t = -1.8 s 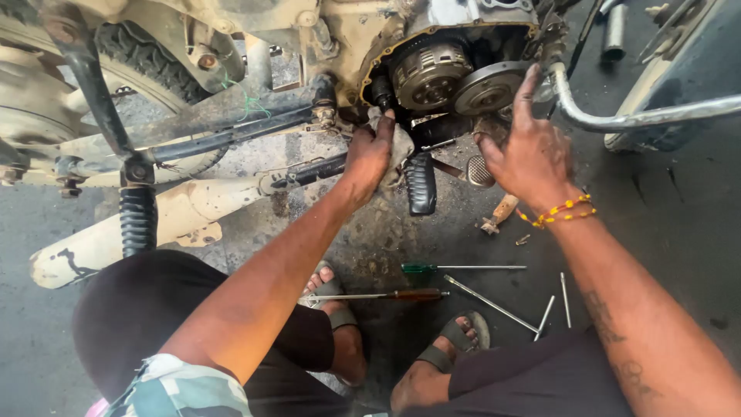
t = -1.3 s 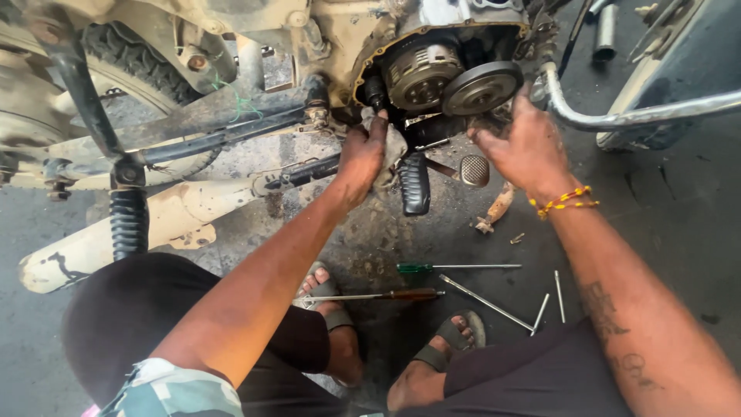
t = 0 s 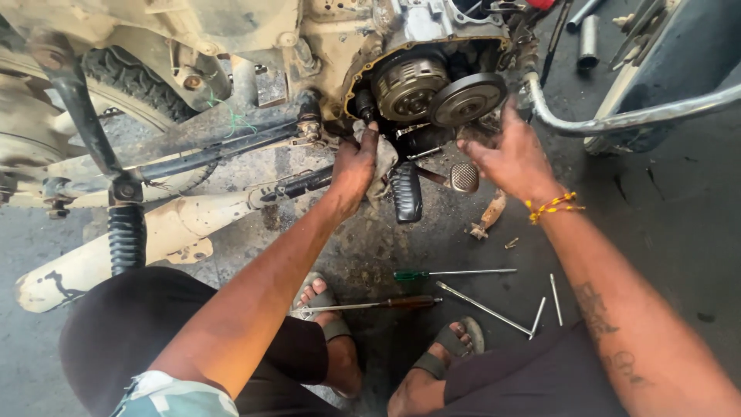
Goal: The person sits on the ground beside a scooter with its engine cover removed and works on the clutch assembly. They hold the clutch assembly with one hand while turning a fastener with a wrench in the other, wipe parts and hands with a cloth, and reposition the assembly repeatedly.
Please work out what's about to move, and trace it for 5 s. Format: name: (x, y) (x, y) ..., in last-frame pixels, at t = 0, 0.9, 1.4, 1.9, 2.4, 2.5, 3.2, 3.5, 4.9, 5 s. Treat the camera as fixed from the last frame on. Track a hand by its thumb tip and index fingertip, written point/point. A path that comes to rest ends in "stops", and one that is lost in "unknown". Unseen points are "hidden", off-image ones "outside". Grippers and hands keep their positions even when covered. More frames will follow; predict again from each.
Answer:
right hand: (465, 146)/(522, 95) (459, 154)/(490, 71) (457, 142)/(510, 68) (470, 131)/(490, 119) (484, 151)/(524, 86) (480, 143)/(526, 73) (468, 152)/(513, 68) (472, 146)/(523, 66) (462, 155)/(518, 72) (461, 145)/(518, 70)

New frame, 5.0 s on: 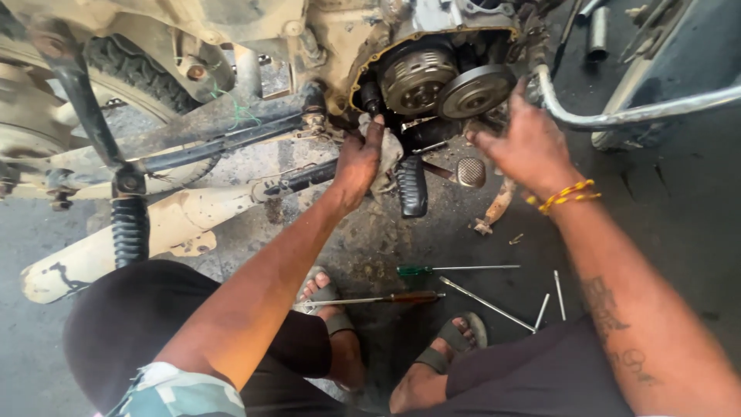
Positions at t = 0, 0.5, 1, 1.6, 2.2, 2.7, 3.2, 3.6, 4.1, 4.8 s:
left hand: (380, 118)/(383, 140) (377, 120)/(366, 138) (377, 118)/(380, 141) (375, 113)/(370, 136) (377, 116)/(375, 144) (383, 112)/(371, 127) (382, 111)/(375, 141) (381, 116)/(373, 152) (383, 117)/(369, 141) (380, 119)/(377, 148)
right hand: (473, 137)/(534, 60) (458, 140)/(503, 58) (453, 141)/(490, 55) (478, 148)/(529, 85) (472, 134)/(520, 61) (478, 143)/(537, 60) (473, 145)/(531, 61) (469, 147)/(526, 65) (470, 137)/(518, 67) (462, 138)/(499, 94)

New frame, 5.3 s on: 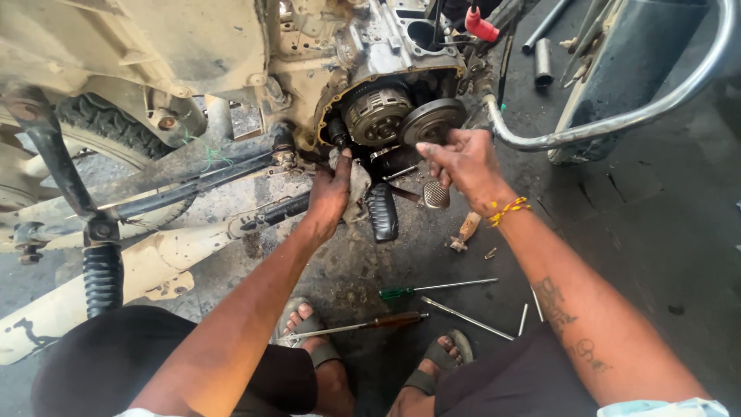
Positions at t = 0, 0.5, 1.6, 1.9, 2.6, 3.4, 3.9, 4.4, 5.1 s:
left hand: (346, 150)/(353, 180) (349, 149)/(352, 177) (349, 148)/(355, 182) (352, 147)/(356, 178) (351, 147)/(355, 177) (348, 145)/(354, 178) (352, 146)/(355, 180) (348, 145)/(348, 165) (346, 146)/(353, 176)
right hand: (421, 148)/(425, 152) (413, 143)/(415, 138) (410, 175)/(418, 151) (398, 167)/(416, 119) (401, 166)/(406, 125) (432, 139)/(452, 105) (393, 180)/(392, 148) (410, 174)/(416, 143) (408, 168)/(408, 159)

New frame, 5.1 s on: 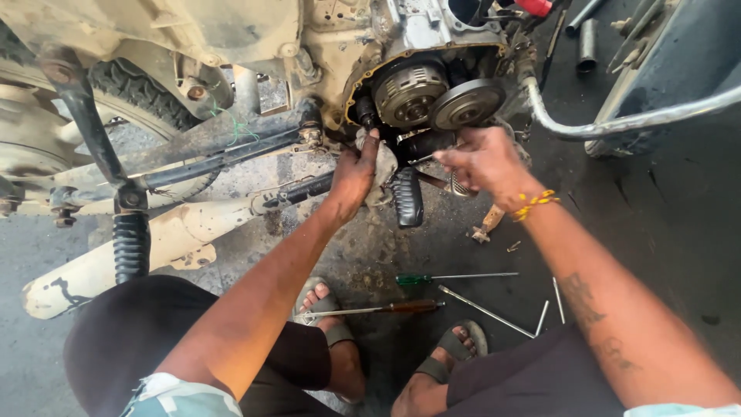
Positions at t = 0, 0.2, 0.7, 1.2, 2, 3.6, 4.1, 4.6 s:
round metal clutch drum: (468, 105) (466, 102) (466, 106) (464, 106) (465, 107) hidden (448, 106) (458, 122)
left hand: (375, 131)/(379, 162) (372, 129)/(379, 159) (374, 132)/(377, 165) (373, 132)/(376, 172) (375, 133)/(372, 174) (371, 145)/(367, 180) (387, 171)/(374, 184) (390, 170)/(384, 176)
right hand: (438, 157)/(440, 147) (418, 144)/(424, 142) (427, 164)/(425, 141) (456, 146)/(458, 140) (433, 151)/(432, 145) unknown

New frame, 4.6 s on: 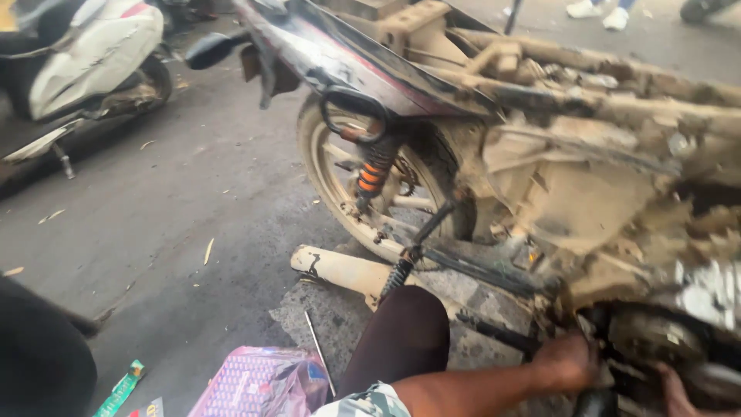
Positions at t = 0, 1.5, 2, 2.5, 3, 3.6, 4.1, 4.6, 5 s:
round metal clutch drum: (716, 386) (727, 402) (726, 405) (718, 402) (720, 401) (722, 398) (726, 400) (740, 406) (733, 404)
left hand: (593, 364)/(581, 365) (595, 343)/(573, 343) (600, 349)/(576, 351) (596, 348)/(576, 353) (598, 348)/(578, 346) (595, 348)/(580, 350) (604, 347)/(582, 347) stops
right hand: (664, 358)/(736, 375) (664, 364)/outside (659, 372)/outside (656, 368)/outside (654, 368)/outside (652, 363)/outside (656, 375)/outside (689, 367)/outside (660, 371)/outside

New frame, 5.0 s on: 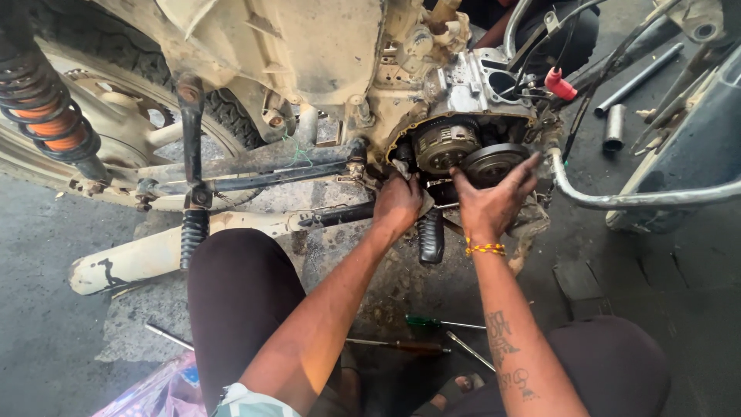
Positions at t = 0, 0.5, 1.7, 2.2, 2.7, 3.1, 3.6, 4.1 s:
right hand: (452, 171)/(543, 152) (499, 157)/(498, 164) (466, 156)/(540, 162) (477, 161)/(494, 163) (449, 180)/(540, 168) (501, 165)/(503, 165) (471, 165)/(489, 197) (463, 166)/(492, 173)

